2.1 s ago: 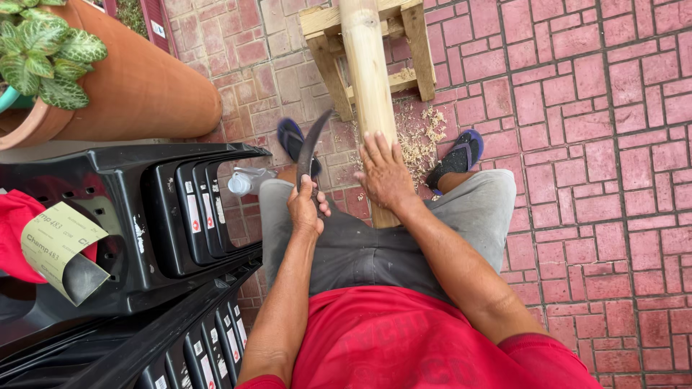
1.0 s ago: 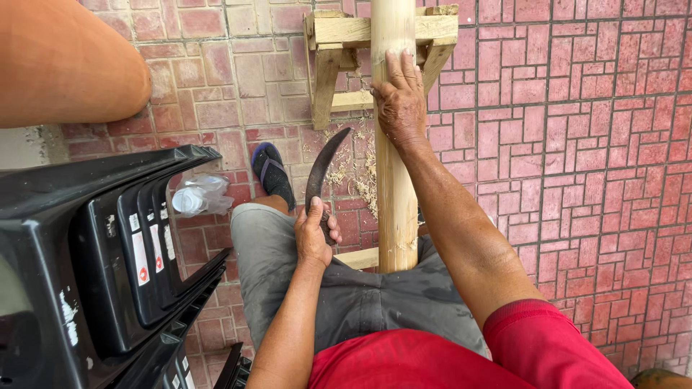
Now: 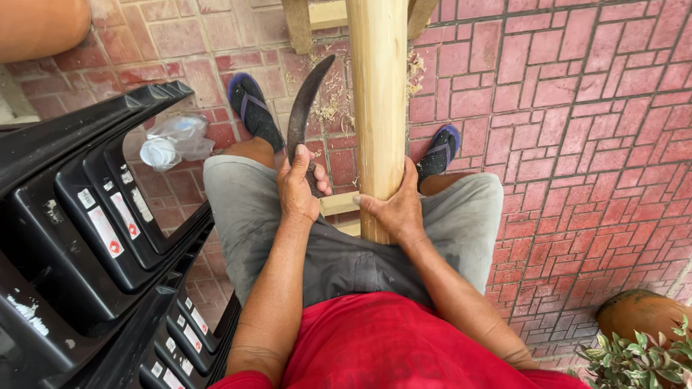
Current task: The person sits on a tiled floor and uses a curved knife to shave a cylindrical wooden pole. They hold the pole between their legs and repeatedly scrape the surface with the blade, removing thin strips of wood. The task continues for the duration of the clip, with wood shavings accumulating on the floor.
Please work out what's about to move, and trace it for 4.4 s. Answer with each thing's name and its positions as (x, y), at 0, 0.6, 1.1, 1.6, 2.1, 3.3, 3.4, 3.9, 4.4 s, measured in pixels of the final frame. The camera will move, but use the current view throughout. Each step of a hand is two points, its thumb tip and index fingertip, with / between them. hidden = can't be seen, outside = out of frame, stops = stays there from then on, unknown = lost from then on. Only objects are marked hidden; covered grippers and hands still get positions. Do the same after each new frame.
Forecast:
curved dark knife: (297, 122) (304, 128) (302, 153) (297, 153) (291, 121) outside outside (374, 0) (369, 5)
pale wooden pole: (381, 108) (387, 95) (386, 100) (371, 100) stops
left hand: (301, 149)/(310, 158) (305, 148)/(313, 157) (300, 169)/(310, 177) (299, 176)/(307, 181) (286, 148)/(295, 156) outside outside (357, 3)/(342, 17) (355, 20)/(335, 28)
right hand: (360, 200)/(406, 158) (368, 208)/(382, 171) (370, 203)/(386, 173) (396, 214)/(397, 198) (426, 156)/(437, 135) outside outside outside (400, 10)/(416, 3)

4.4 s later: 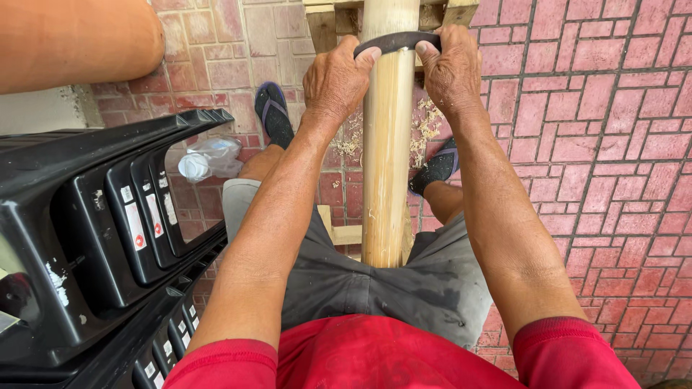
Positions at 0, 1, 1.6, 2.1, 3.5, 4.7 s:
curved dark knife: (389, 42) (383, 227) (388, 137) (393, 36) (387, 48) (381, 260)
left hand: (376, 54)/(357, 61) (370, 240)/(356, 235) (372, 147)/(356, 152) (383, 31)/(365, 31) (376, 57)/(360, 63) (371, 268)/(358, 261)
right hand: (419, 47)/(434, 42) (407, 227)/(422, 225) (414, 137)/(426, 130) unknown

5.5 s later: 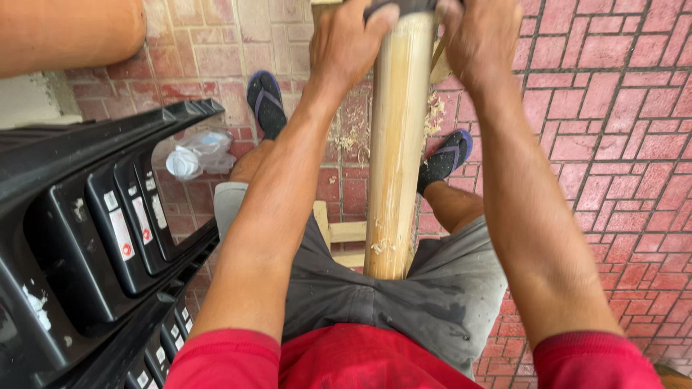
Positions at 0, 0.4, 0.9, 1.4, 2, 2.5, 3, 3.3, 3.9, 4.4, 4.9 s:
curved dark knife: (404, 5) (396, 42) (397, 44) (392, 54) (387, 160) (381, 235) (390, 176) (396, 135) (393, 173) (392, 125) (389, 158)
left hand: (392, 14)/(373, 17) (386, 34)/(369, 40) (386, 44)/(368, 49) (384, 65)/(367, 64) (377, 166)/(361, 168) (374, 238)/(361, 234) (394, 25)/(373, 25) (385, 139)/(371, 141) (388, 162)/(371, 165) (381, 153)/(366, 154) (380, 161)/(366, 163)
right hand: (442, 15)/(451, 7) (432, 33)/(443, 25) (432, 42)/(443, 35) (426, 57)/(440, 53) (413, 159)/(426, 153) (409, 233)/(418, 224) unknown

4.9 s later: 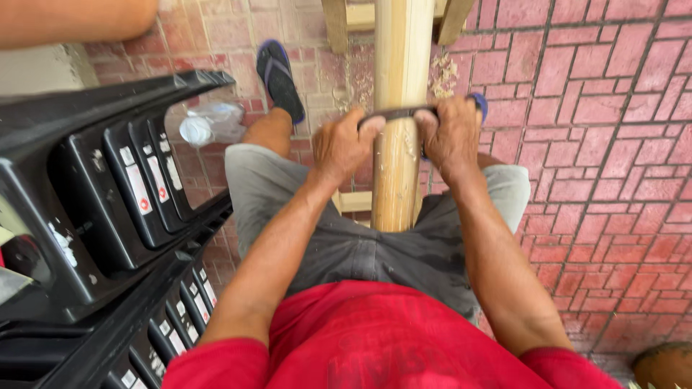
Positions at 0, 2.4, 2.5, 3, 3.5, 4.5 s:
curved dark knife: (390, 113) outside outside (395, 24) (395, 6) (397, 29)
left hand: (380, 116)/(366, 120) outside (382, 14)/(368, 19) (383, 23)/(366, 29) (378, 34)/(360, 42) (382, 44)/(365, 48)
right hand: (417, 112)/(430, 105) outside (424, 3)/outside (429, 12)/(443, 3) (428, 10)/outside (428, 39)/(444, 26)

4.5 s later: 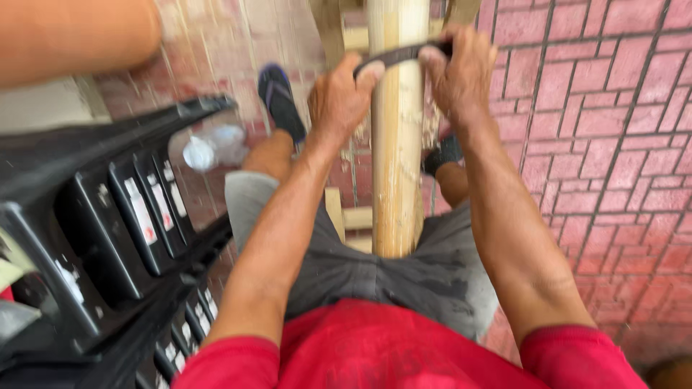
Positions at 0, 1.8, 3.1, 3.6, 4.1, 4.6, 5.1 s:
curved dark knife: (394, 56) outside (391, 148) (387, 145) (388, 169) (396, 93) (387, 148)
left hand: (379, 73)/(363, 76) (383, 10)/(366, 9) (378, 159)/(362, 158) (375, 164)/(361, 160) (376, 178)/(363, 177) (382, 125)/(367, 126) (374, 144)/(362, 142)

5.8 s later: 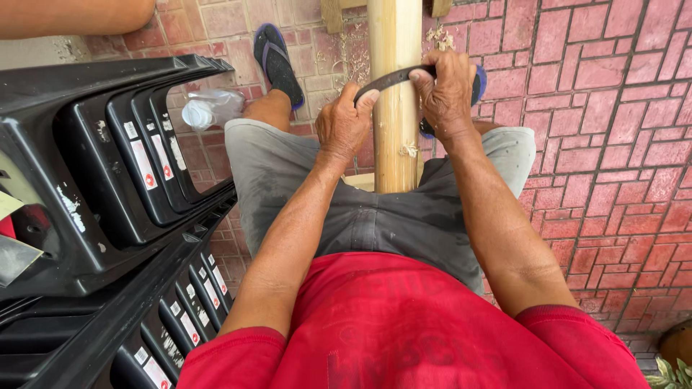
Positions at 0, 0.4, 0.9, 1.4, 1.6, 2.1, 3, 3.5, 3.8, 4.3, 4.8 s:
curved dark knife: (386, 80) (382, 134) (380, 78) (378, 53) (383, 59) (381, 55) (379, 87) (383, 88) (383, 141) (382, 76) (381, 67)
left hand: (374, 94)/(359, 99) (372, 144)/(360, 146) (368, 75)/(356, 76) (367, 79)/(355, 85) (368, 72)/(356, 78) (370, 81)/(358, 86) (366, 72)/(358, 66) (372, 101)/(360, 104) (370, 137)/(360, 134) (371, 98)/(359, 96) (367, 80)/(356, 86)
right hand: (409, 68)/(424, 60) (409, 128)/(420, 120) (403, 57)/(415, 46) (406, 59)/(418, 50) (406, 53)/(420, 47) (407, 63)/(420, 54) (406, 59)/(416, 50) (409, 84)/(421, 77) (406, 126)/(415, 112) (409, 81)/(422, 76) (408, 63)/(422, 57)

